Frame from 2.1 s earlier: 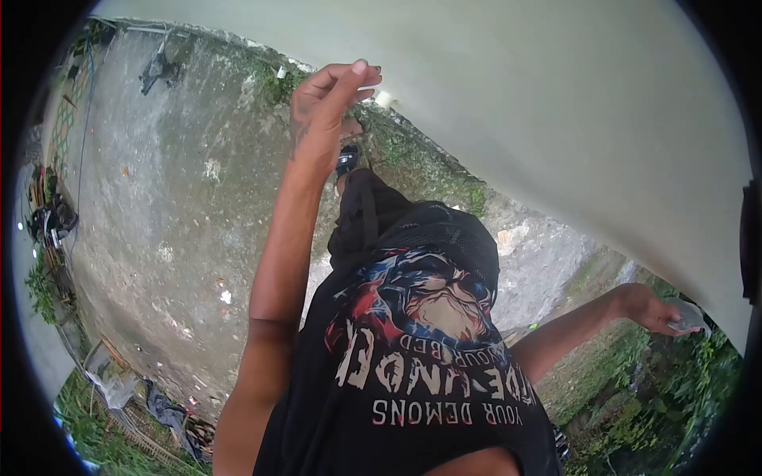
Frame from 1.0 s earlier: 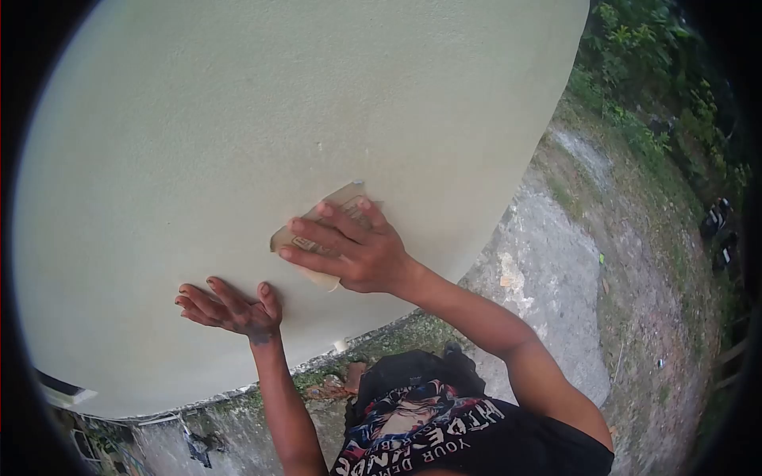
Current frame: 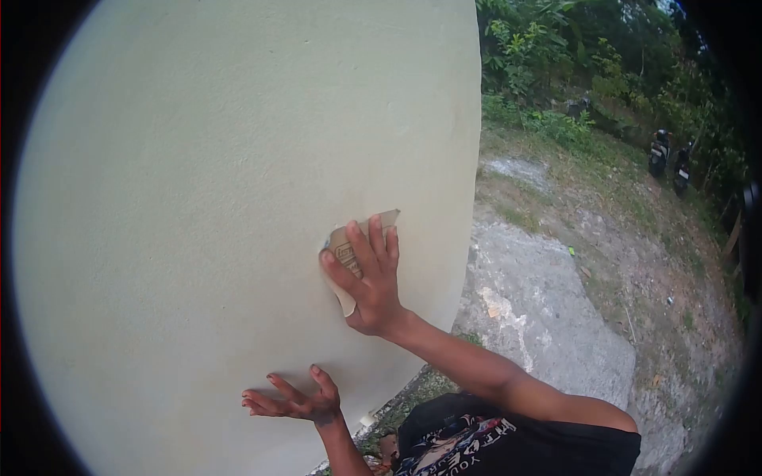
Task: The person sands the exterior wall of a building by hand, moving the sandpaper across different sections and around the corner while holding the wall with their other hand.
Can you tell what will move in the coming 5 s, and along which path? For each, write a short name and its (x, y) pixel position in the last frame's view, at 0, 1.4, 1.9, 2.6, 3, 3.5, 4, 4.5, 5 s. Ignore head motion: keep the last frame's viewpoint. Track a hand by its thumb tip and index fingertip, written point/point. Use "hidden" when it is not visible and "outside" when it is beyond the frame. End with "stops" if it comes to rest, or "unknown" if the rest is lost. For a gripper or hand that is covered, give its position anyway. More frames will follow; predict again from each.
folded tan and grey sandpaper sheet: (354, 252) hidden (79, 328) (467, 211) (354, 184) hidden hidden (433, 56) hidden
left hand: (309, 365)/(271, 369) (224, 387)/(168, 386) (179, 432)/(141, 436) (241, 351)/(172, 353) (159, 438)/(116, 425) (139, 470)/(111, 462) unknown

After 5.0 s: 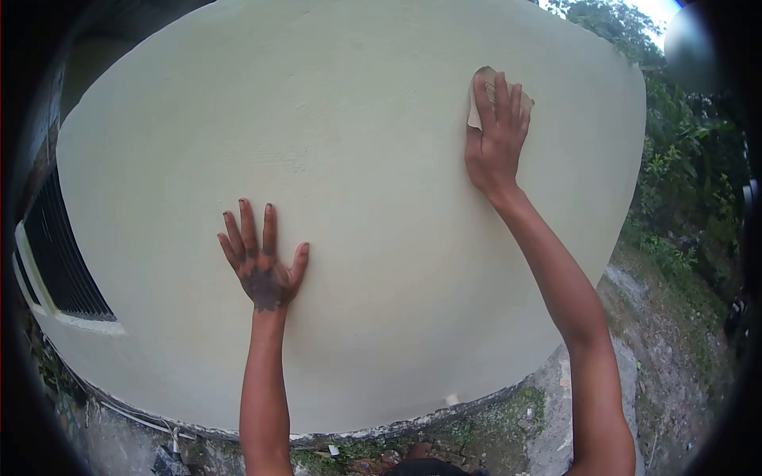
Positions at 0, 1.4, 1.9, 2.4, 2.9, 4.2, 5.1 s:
folded tan and grey sandpaper sheet: (497, 99) (574, 239) (347, 77) (518, 95) (572, 263) (283, 110) (468, 296)
left hand: (310, 241)/(279, 202) (338, 234)/(295, 193) (273, 247)/(236, 212) (276, 244)/(239, 210) (369, 220)/(318, 181) (215, 276)/(177, 252) (310, 262)/(281, 215)
right hand: (477, 122)/(476, 76) (561, 239)/(575, 222) (329, 119)/(312, 71) (491, 114)/(495, 80) (564, 264)/(574, 251) (285, 151)/(249, 123) (451, 299)/(473, 285)

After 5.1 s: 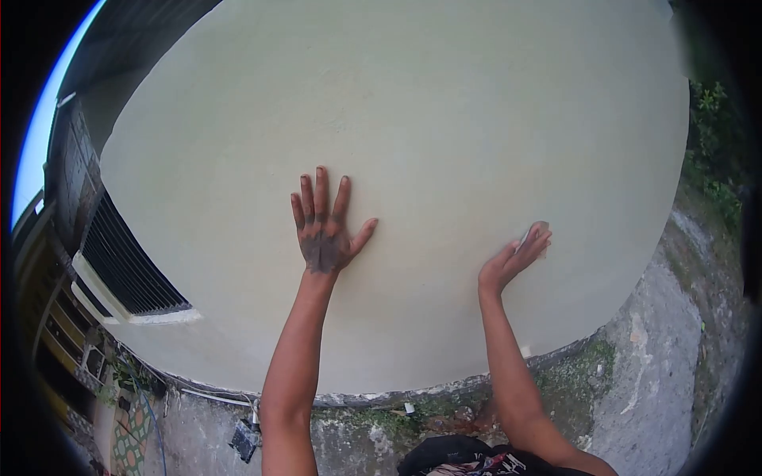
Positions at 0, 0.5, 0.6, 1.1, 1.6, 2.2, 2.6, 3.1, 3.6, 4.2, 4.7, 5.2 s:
folded tan and grey sandpaper sheet: (532, 237) (213, 54) (171, 125) (250, 57) (609, 129) (366, 114) (145, 163) (331, 69) (496, 313) (233, 147) (137, 218) (243, 95)
left hand: (369, 215)/(332, 174) (266, 265)/(232, 249) (266, 266)/(233, 250) (265, 265)/(231, 249) (263, 231)/(219, 219) (232, 253)/(201, 235) (233, 262)/(205, 244) (226, 244)/(193, 232) (309, 162)/(258, 135) (212, 265)/(184, 253) (214, 276)/(186, 265) (210, 278)/(185, 277)
right hand: (515, 240)/(537, 225) (206, 79)/(187, 55) (175, 140)/(154, 123) (264, 78)/(230, 69) (594, 138)/(603, 114) (352, 131)/(354, 91) (150, 179)/(141, 165) (317, 102)/(289, 71) (492, 304)/(509, 301) (227, 160)/(225, 124) (144, 217)/(124, 211) (253, 105)/(224, 74)

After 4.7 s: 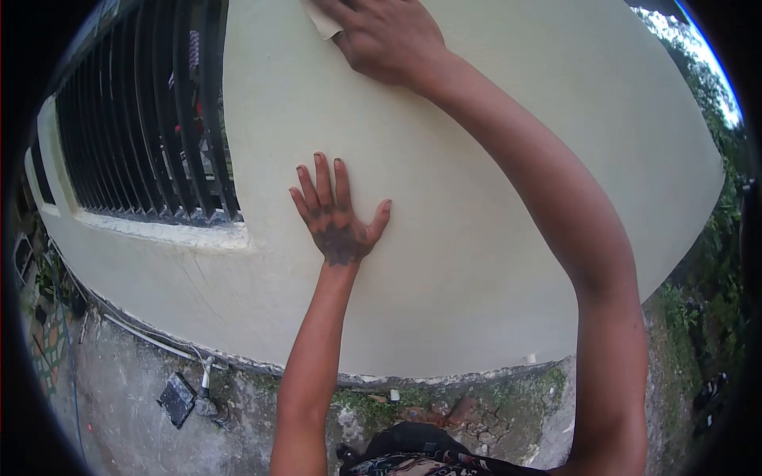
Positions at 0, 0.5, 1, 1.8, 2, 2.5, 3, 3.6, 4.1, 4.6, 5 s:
folded tan and grey sandpaper sheet: (326, 14) (632, 99) (637, 257) (406, 110) (254, 73) (639, 151) (568, 300) (497, 242) (332, 136) (627, 200) (511, 321)
left hand: (385, 198)/(344, 158) (378, 198)/(315, 176) (489, 187)/(458, 141) (392, 238)/(369, 203) (382, 233)/(345, 201) (497, 134)/(456, 89) (543, 162)/(552, 111) (360, 218)/(327, 182) (330, 209)/(277, 189) (485, 133)/(454, 82) (477, 163)/(476, 104)
right hand: (342, 24)/outside (624, 107)/(642, 79) (635, 251)/(642, 250) outside (271, 94)/(229, 79) (616, 160)/(636, 133) (560, 292)/(575, 288) outside (348, 165)/(302, 146) (603, 206)/(626, 189) (513, 316)/(524, 313)

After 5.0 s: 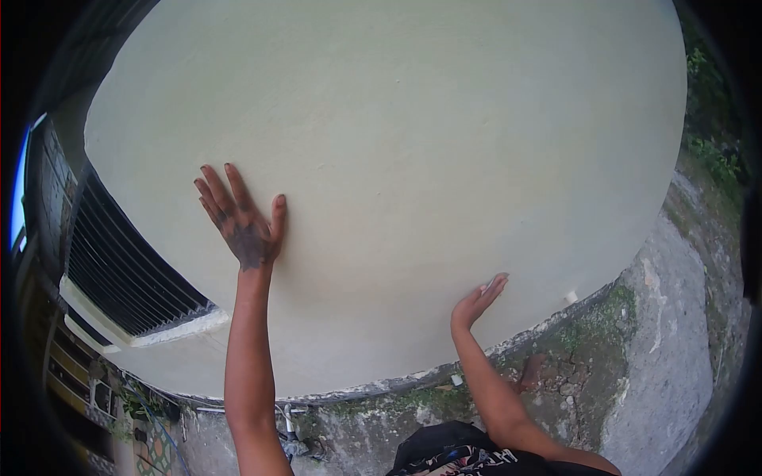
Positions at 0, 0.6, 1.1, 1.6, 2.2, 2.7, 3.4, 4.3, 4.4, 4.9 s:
folded tan and grey sandpaper sheet: (491, 284) (229, 232) (277, 125) (561, 249) (301, 277) (442, 213) (598, 143) (299, 40) (170, 90) (160, 244)
left hand: (278, 195)/(227, 166) (240, 282)/(210, 272) (226, 215)/(188, 197) (283, 169)/(231, 147) (292, 181)/(238, 155) (292, 209)/(250, 175) (297, 211)/(264, 177) (300, 220)/(264, 190) (310, 240)/(275, 212) (250, 287)/(219, 276)
right hand: (488, 279)/(505, 269) (252, 242)/(214, 242) (289, 156)/(247, 119) (558, 244)/(568, 244) (343, 279)/(311, 234) (253, 375)/(233, 339) (577, 142)/(578, 151) (309, 66)/(275, 35) (192, 106)/(154, 96) (172, 247)/(150, 254)

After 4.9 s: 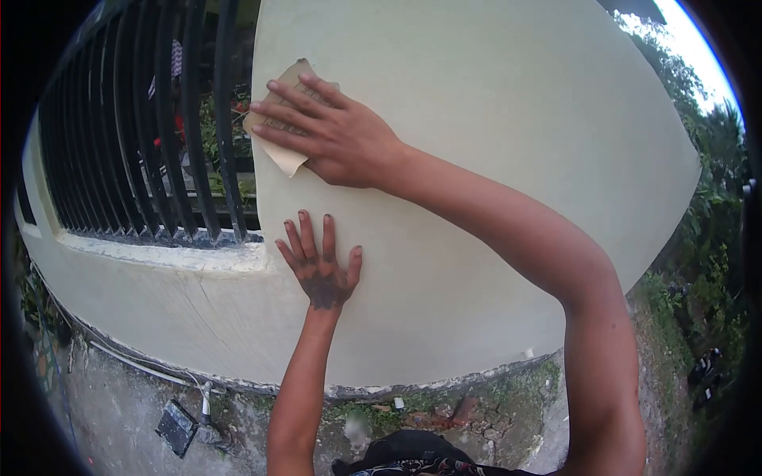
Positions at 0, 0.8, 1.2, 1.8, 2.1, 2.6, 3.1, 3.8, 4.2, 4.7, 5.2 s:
folded tan and grey sandpaper sheet: (289, 117) (633, 209) (535, 237) (458, 181) (387, 139) (522, 239) (567, 282) (469, 44) (416, 230) (515, 273) (562, 294)
left hand: (359, 245)/(332, 212) (556, 162)/(564, 122) (505, 168)/(521, 120) (355, 248)/(342, 211) (352, 204)/(334, 162) (526, 158)/(523, 107) (526, 173)/(537, 123) (350, 254)/(337, 221) (370, 216)/(353, 177) (537, 184)/(549, 144) (538, 194)/(548, 151)
right hand: (303, 135)/(258, 118) (624, 205)/(636, 195) (520, 253)/(532, 218) (432, 10)/outside (393, 162)/(359, 140) (626, 138)/(636, 119) (563, 277)/(577, 274) (464, 57)/(472, 7) (423, 242)/(393, 230) (626, 165)/(643, 147) (558, 290)/(567, 287)

